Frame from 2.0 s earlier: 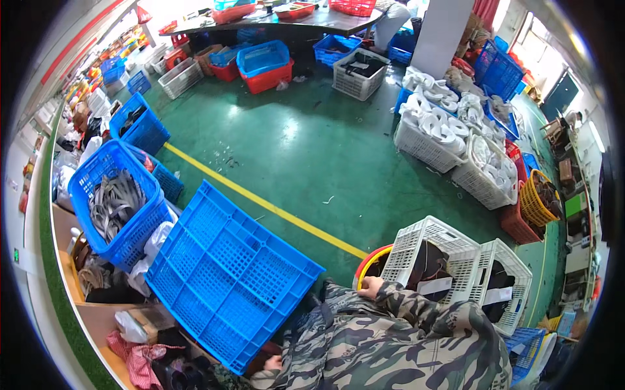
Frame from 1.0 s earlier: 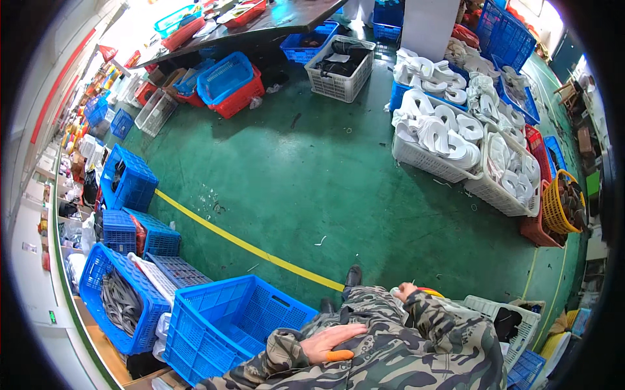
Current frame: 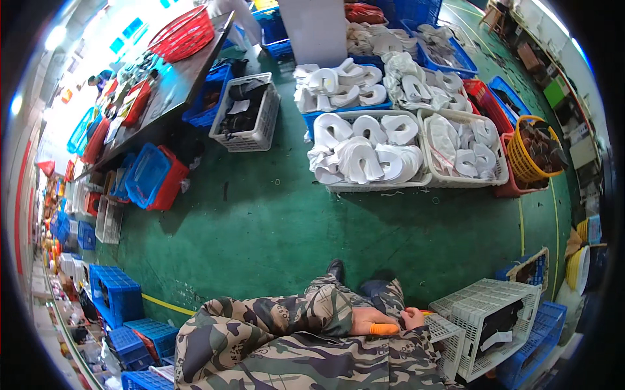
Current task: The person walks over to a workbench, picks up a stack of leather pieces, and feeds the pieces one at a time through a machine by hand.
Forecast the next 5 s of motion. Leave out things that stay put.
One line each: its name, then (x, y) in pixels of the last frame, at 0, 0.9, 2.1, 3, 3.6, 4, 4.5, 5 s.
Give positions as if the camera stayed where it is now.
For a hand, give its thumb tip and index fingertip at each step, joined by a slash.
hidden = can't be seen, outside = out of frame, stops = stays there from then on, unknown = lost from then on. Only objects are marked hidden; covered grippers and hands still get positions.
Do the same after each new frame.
left hand: (391, 333)/(398, 332) (521, 237)/(517, 237) (579, 204)/(577, 205) (589, 165)/(587, 165) (586, 137)/(584, 137) (579, 116)/(577, 115) (570, 94)/(568, 96) (559, 75)/(558, 77)

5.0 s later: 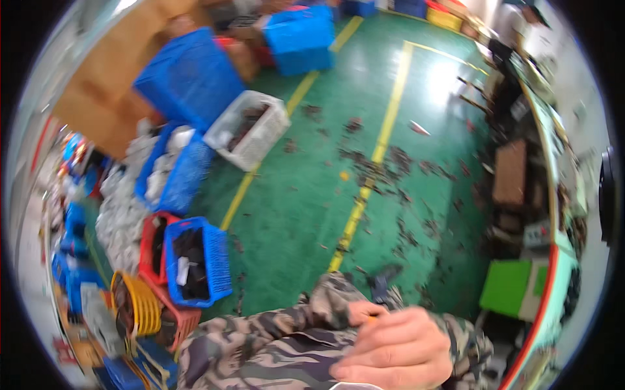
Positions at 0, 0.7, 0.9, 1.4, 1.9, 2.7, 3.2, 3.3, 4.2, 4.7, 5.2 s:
large stack of brown leather pieces: hidden hidden (556, 129) (556, 129) (556, 129) (559, 133) (563, 133) (564, 134) (567, 132) (561, 139) (566, 138)
left hand: (384, 325)/(389, 322) (480, 203)/(481, 203) (512, 172)/(513, 182) (531, 146)/(534, 161) (545, 146)/(544, 151) (550, 140)/(554, 134) (551, 141)/(553, 139) (553, 140)/(557, 138) (552, 134)/(549, 130) (546, 136)/(544, 134) (548, 139)/(547, 137)
right hand: outside/(352, 379) (563, 156)/(553, 140) (532, 143)/(526, 136) (530, 147)/(527, 150) (553, 134)/(551, 134) (558, 136)/(556, 141) (553, 134)/(552, 144) (555, 135)/(552, 141) (562, 144)/(560, 142) (545, 145)/(556, 148) (548, 143)/(554, 147)

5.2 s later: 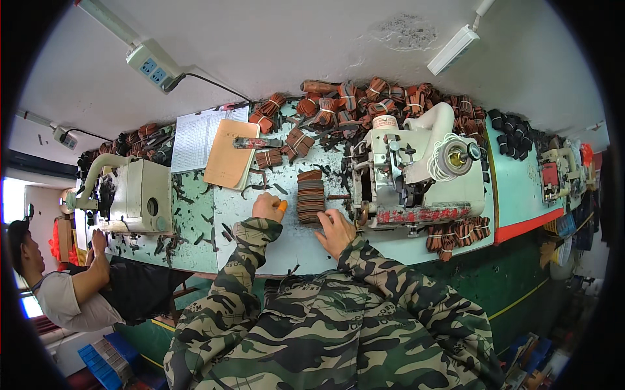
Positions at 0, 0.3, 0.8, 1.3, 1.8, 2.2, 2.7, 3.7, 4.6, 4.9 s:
small stack of brown leather pieces: hidden hidden hidden (310, 208) (311, 215) (313, 218) (313, 221) (317, 226) (368, 234) (369, 228)
left hand: (284, 203)/(277, 205) (282, 196)/(277, 197) (284, 199)/(281, 188) (303, 223)/(302, 220) (309, 218)/(305, 219) (308, 219)/(308, 220) (306, 230)/(300, 229) (318, 231)/(312, 214) (364, 249)/(359, 231) (364, 239)/(359, 225)
right hand: (318, 234)/(320, 212) (317, 228)/(318, 211) (316, 220)/(317, 207) (312, 217)/(315, 207) (311, 231)/(316, 217) (316, 225)/(316, 222) (325, 227)/(324, 220) (321, 236)/(320, 225) (362, 240)/(363, 228) (368, 238)/(374, 210)

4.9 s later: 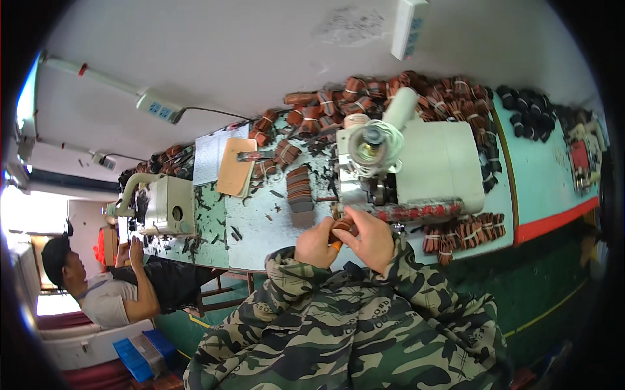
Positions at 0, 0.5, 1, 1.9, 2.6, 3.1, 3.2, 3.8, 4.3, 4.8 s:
small stack of brown leather pieces: (343, 228) (359, 224) (359, 217) (352, 221) (361, 230) (358, 213) (350, 208) (353, 212) (363, 210) (380, 207)
left hand: (341, 239)/(336, 226) (347, 226)/(357, 220) (351, 208)/(364, 212) (356, 210)/(358, 222) (358, 216)/(360, 227) (356, 197)/(360, 207) (349, 194)/(356, 201) (349, 199)/(357, 202) (352, 204)/(353, 205) (348, 195)/(350, 201)
right hand: (336, 237)/(344, 210) (366, 226)/(367, 212) (368, 217)/(370, 211) (407, 193)/(410, 179) (366, 158)/(364, 131) (393, 202)/(392, 194) stops

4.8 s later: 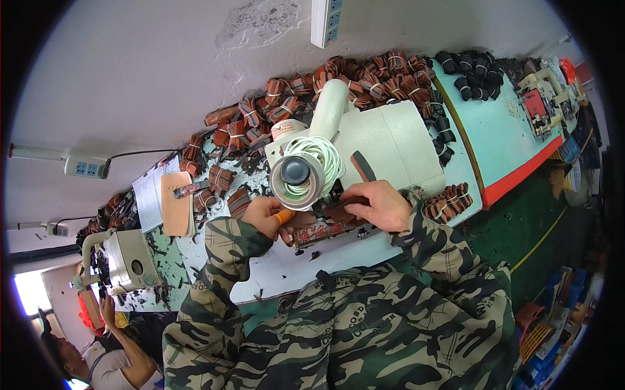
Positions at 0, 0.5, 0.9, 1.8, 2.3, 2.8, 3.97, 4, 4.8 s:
small stack of brown leather pieces: (330, 214) (339, 216) (358, 154) (373, 181) (375, 182) (376, 185) (327, 230) (327, 231) (298, 229)
left hand: (293, 211)/(297, 215) (298, 209)/(304, 209) (328, 237)/(330, 227) (362, 232)/(362, 215) (365, 185)/(364, 173) (374, 195)/(361, 153) (312, 234)/(305, 223) (317, 236)/(309, 222) (286, 215)/(300, 223)
right hand: (348, 206)/(345, 199) (349, 210)/(344, 202) (371, 170)/(367, 158) (383, 193)/(382, 178) (386, 195)/(389, 181) (380, 195)/(384, 177) (330, 233)/(330, 211) (326, 237)/(325, 217) (325, 218)/(328, 213)

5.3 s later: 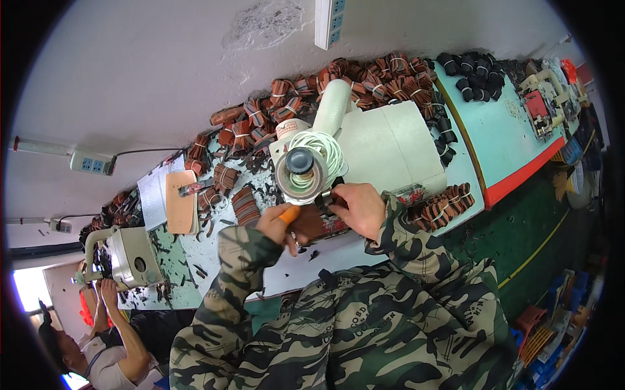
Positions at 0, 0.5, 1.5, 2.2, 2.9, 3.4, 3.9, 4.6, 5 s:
small stack of brown leather pieces: (307, 223) (304, 222) (304, 220) (341, 209) (363, 174) (373, 166) (377, 168) (378, 153) (382, 151)
left hand: (297, 209)/(308, 219) (293, 209)/(305, 214) (295, 209)/(302, 215) (301, 207)/(307, 212) (304, 226)/(309, 232) (289, 218)/(295, 224) (311, 212)/(314, 222) (257, 239)/(251, 233) (253, 234)/(240, 218)
right hand: (333, 208)/(336, 200) (340, 209)/(339, 202) (342, 208)/(340, 197) (343, 215)/(339, 203) (369, 192)/(370, 182) (372, 191)/(367, 185) (359, 201)/(357, 188) (386, 170)/(387, 162) (394, 165)/(396, 152)

